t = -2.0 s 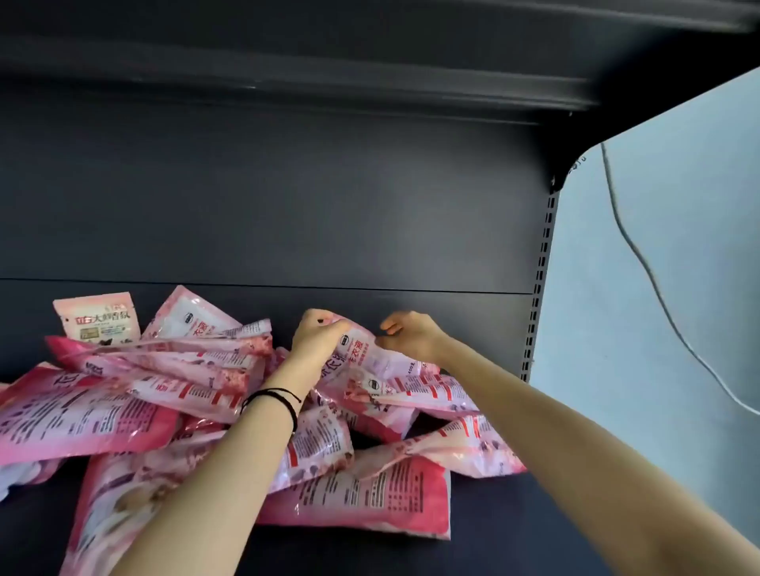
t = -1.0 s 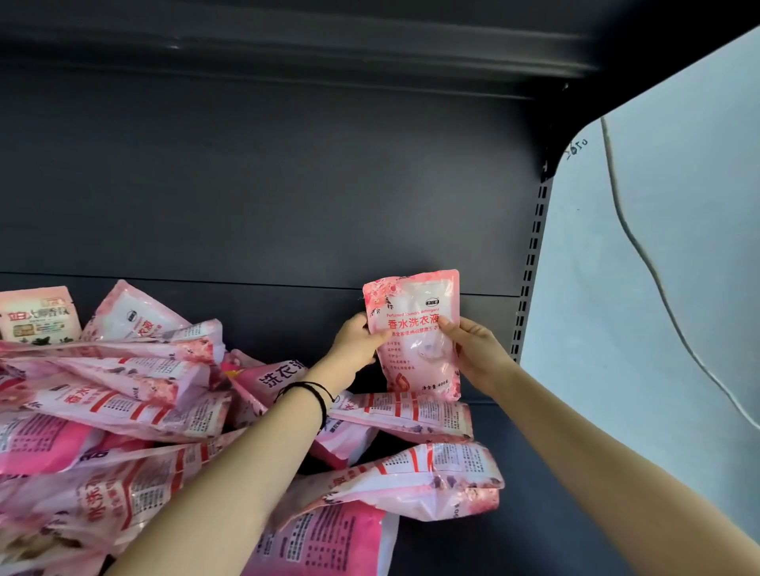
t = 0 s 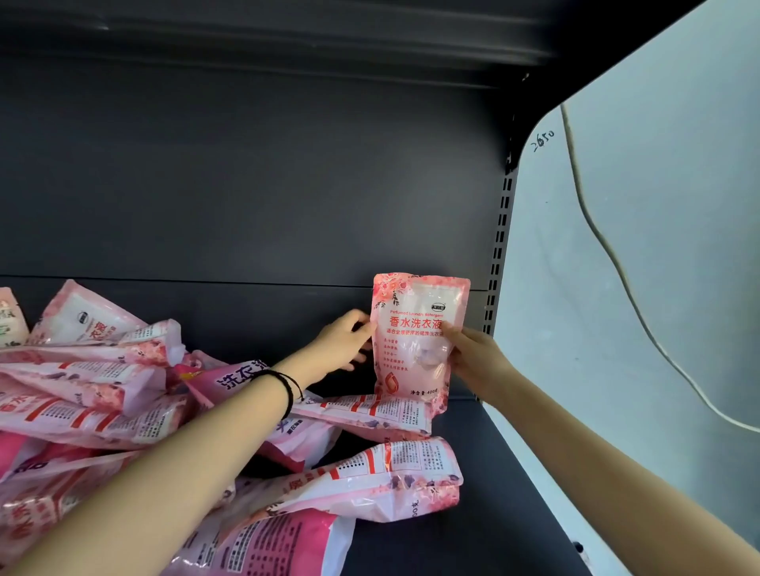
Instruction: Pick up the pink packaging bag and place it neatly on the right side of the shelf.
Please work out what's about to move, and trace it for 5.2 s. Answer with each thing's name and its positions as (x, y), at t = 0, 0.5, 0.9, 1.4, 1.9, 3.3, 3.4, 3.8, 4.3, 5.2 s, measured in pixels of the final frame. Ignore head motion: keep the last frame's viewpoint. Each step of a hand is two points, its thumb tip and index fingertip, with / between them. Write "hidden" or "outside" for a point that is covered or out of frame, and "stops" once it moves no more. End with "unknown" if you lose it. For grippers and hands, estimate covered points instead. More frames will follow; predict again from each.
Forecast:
light pink floral detergent pouch: (416, 341) (412, 286) stops
light pink floral detergent pouch: (370, 416) (370, 416) (338, 406) (349, 395) (398, 354) (432, 366) (432, 366) (431, 302) stops
light pink floral detergent pouch: (374, 481) (374, 481) (374, 481) (374, 481) (374, 481) (374, 481) (374, 481) (374, 481) (330, 501) (404, 426)
left hand: (378, 320)/(376, 325) (331, 373)/(317, 357) (270, 410)/(254, 393) (281, 401)/(276, 372) (331, 345)/(300, 328) (394, 351)/(399, 345) (396, 351)/(398, 347) (341, 389)/(318, 377) (223, 555)/(234, 505) (352, 418)/(328, 379)
right hand: (440, 326)/(429, 335) (432, 354)/(439, 348) (320, 427)/(330, 394) (352, 378)/(357, 385) (440, 338)/(426, 347) (453, 380)/(448, 374) (453, 379)/(449, 377) (487, 429)/(502, 417) (333, 527)/(340, 473) (445, 355)/(431, 364)

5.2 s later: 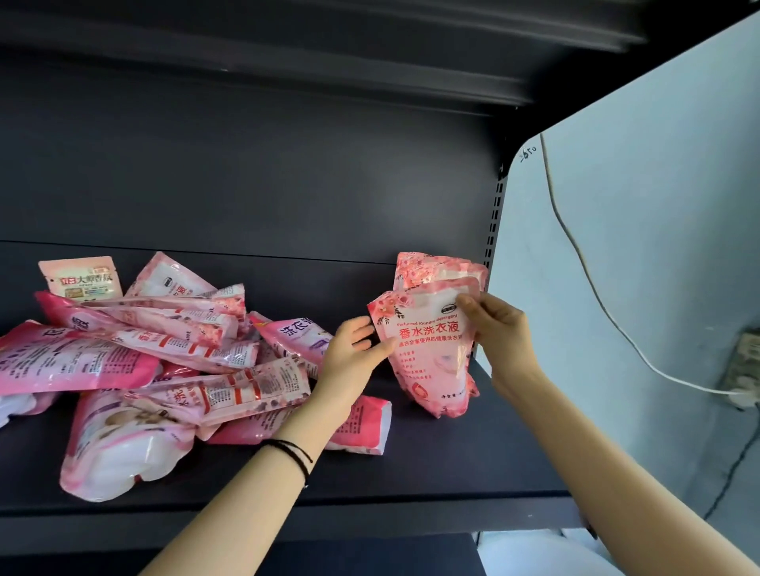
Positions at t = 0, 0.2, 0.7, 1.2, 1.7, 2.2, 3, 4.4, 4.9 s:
light pink floral detergent pouch: (430, 348) (446, 349) (458, 351) (458, 349) (467, 347) stops
bright pink detergent pouch with purple lettering: (299, 342) (299, 342) (299, 342) (299, 342) (299, 342) (299, 342) (305, 350) (322, 290) (381, 330)
left hand: (397, 340)/(375, 320) (417, 339)/(408, 328) (424, 330)/(425, 341) (422, 330)/(424, 344) (414, 344)/(409, 327) (258, 348)/(256, 342) (268, 311)/(242, 325) (285, 229)/(294, 228) (349, 238)/(352, 238)
right hand: (459, 299)/(450, 304) (480, 309)/(471, 308) (474, 342)/(463, 348) (477, 339)/(466, 347) (500, 393)/(516, 395) (352, 379)/(360, 373) (287, 324)/(293, 327) (349, 202)/(354, 237) (434, 223)/(446, 259)

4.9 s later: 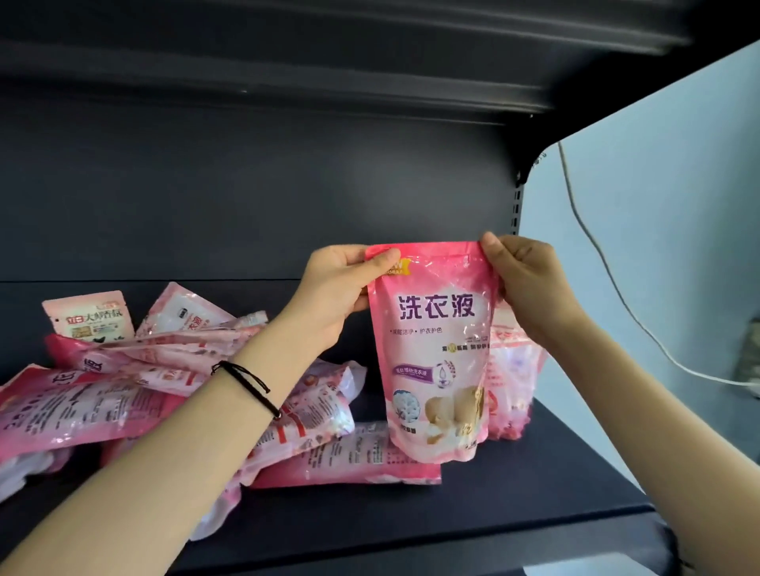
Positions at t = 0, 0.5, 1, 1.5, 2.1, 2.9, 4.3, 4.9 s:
bright pink detergent pouch with purple lettering: (433, 350) (528, 370) (522, 385) (523, 383) (538, 377) stops
light pink floral detergent pouch: (336, 380) (336, 380) (336, 380) (336, 380) (336, 380) (336, 380) (350, 320) (361, 331)
left hand: (397, 256)/(401, 256) (505, 281)/(500, 281) (525, 405)/(492, 362) (526, 422)/(499, 382) (328, 384)/(306, 371) (266, 320)/(264, 312) (337, 313)/(322, 318) (349, 333)/(346, 320)
right hand: (483, 235)/(502, 272) (583, 260)/(578, 299) (573, 377)/(550, 365) (559, 408)/(547, 389) (456, 425)/(454, 410) (305, 336)/(314, 335) (373, 278)/(370, 286) (371, 324)/(382, 325)

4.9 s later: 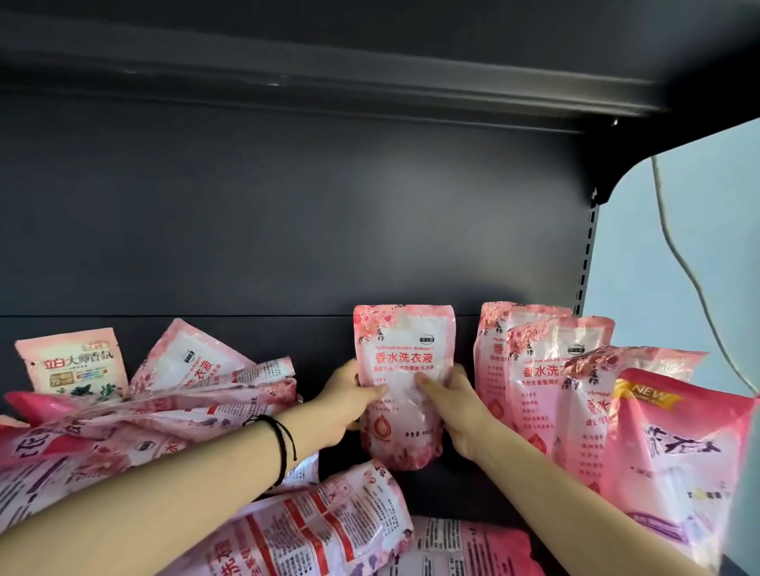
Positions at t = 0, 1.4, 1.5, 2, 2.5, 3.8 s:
light pink floral detergent pouch: (404, 384) (382, 350) stops
light pink floral detergent pouch: (315, 532) outside outside (220, 555) (325, 484) (437, 414)
left hand: (388, 386)/(384, 368) outside/(189, 571) outside/(181, 562) (164, 574)/(141, 472) (308, 469)/(279, 402) (403, 446)/(388, 418)
right hand: (416, 375)/(427, 374) outside/(305, 571) outside (262, 473)/(266, 540) (389, 378)/(358, 390) (435, 414)/(450, 390)

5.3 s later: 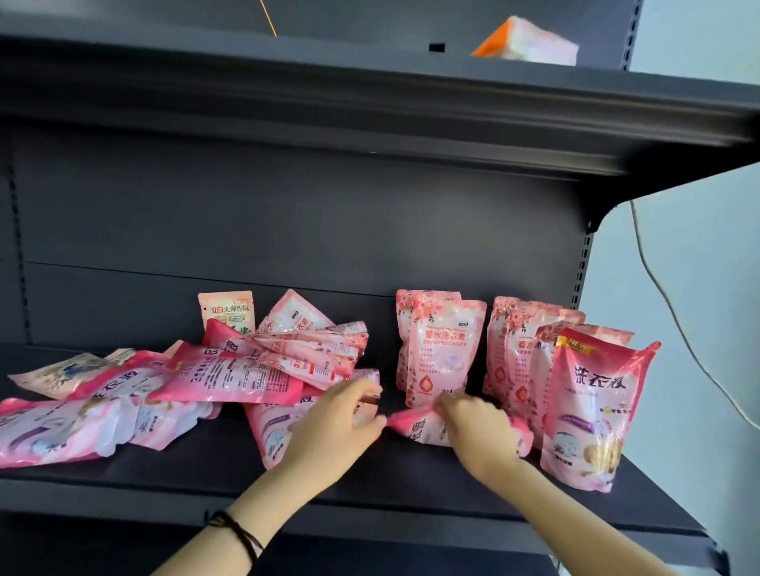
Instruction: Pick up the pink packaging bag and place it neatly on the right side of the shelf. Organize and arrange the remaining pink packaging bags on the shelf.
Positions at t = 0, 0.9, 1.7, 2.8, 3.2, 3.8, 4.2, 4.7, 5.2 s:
bright pink detergent pouch with purple lettering: (445, 428) (463, 408) (454, 378) (453, 372) (461, 359) stops
light pink floral detergent pouch: (315, 335) (315, 335) (315, 335) (315, 335) (315, 335) (293, 337) (291, 341) (312, 289) (322, 283)
left hand: (388, 410)/(385, 382) (452, 456)/(439, 424) (446, 373)/(483, 387) (448, 413)/(432, 395) (372, 390)/(358, 379) (269, 332)/(266, 312) (282, 334)/(279, 325) (281, 285)/(275, 281) (284, 260)/(296, 260)
right hand: (457, 410)/(438, 403) (461, 436)/(475, 413) (447, 416)/(484, 350) (470, 440)/(482, 385) (467, 420)/(464, 409) (307, 327)/(310, 321) (286, 337)/(287, 337) (331, 255)/(321, 267) (331, 257)/(326, 258)

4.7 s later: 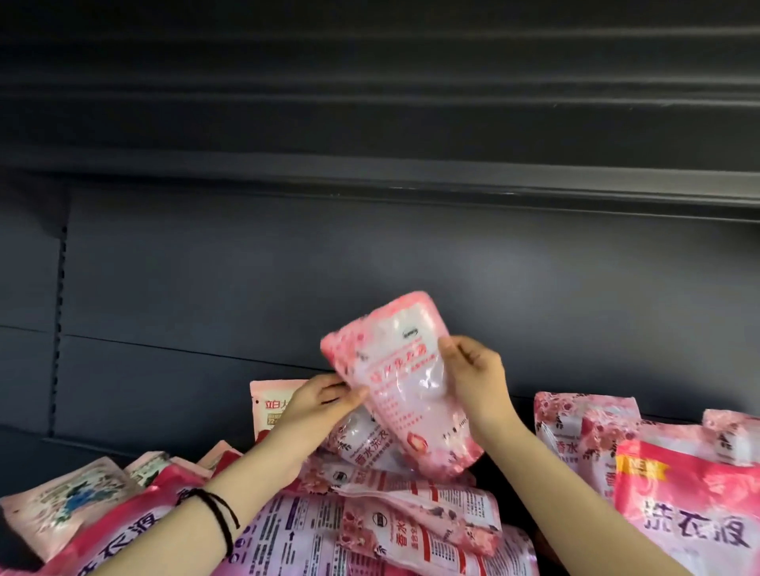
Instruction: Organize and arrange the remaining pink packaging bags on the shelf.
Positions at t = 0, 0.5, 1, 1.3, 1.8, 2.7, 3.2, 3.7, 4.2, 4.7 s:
light pink floral detergent pouch: (404, 382) (430, 384) (629, 500) outside outside outside outside stops
light pink floral detergent pouch: (427, 508) (427, 508) (427, 508) (427, 508) (427, 508) (427, 508) (427, 508) (385, 509) (401, 457) (408, 420)
left hand: (372, 386)/(359, 376) (384, 355)/(401, 354) (577, 463)/(595, 460) (702, 572)/(716, 554) outside outside outside (368, 534)/(356, 465) (364, 472)/(340, 415) (373, 403)/(384, 406)
right hand: (442, 339)/(428, 358) (463, 353)/(448, 351) (712, 467)/(650, 458) outside outside outside outside (403, 544)/(413, 498) (426, 421)/(427, 445) (462, 382)/(439, 399)

